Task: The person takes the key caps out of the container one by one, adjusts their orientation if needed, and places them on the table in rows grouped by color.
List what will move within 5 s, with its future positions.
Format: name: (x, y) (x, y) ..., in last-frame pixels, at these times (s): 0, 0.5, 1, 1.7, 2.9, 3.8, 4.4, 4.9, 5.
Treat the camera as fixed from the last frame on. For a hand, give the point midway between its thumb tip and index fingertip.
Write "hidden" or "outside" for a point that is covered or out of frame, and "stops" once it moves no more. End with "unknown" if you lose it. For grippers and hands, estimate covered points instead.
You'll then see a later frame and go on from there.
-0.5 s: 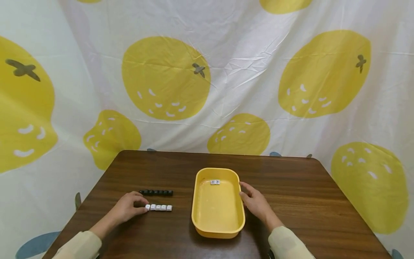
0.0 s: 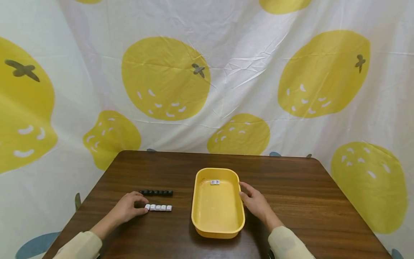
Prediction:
white key cap: (213, 182) (213, 182) (213, 182) (213, 182) (215, 181) (202, 176) (160, 184) (138, 204) (139, 205)
left hand: (154, 203) (164, 190) (202, 174) (215, 179) (219, 179) (207, 175) (167, 181) (147, 199) (147, 200)

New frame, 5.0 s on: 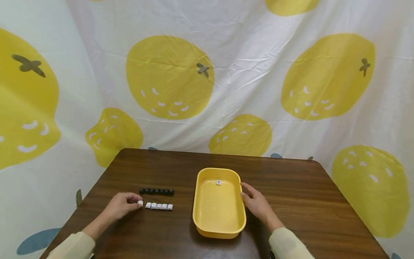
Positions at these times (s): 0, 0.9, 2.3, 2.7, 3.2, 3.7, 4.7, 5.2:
white key cap: (219, 182) (219, 182) (219, 182) (219, 185) (221, 183) (222, 181) (213, 178) (178, 179)
left hand: (148, 199) (151, 200) (220, 180) (222, 183) (220, 180) (222, 178) (215, 177) (182, 177)

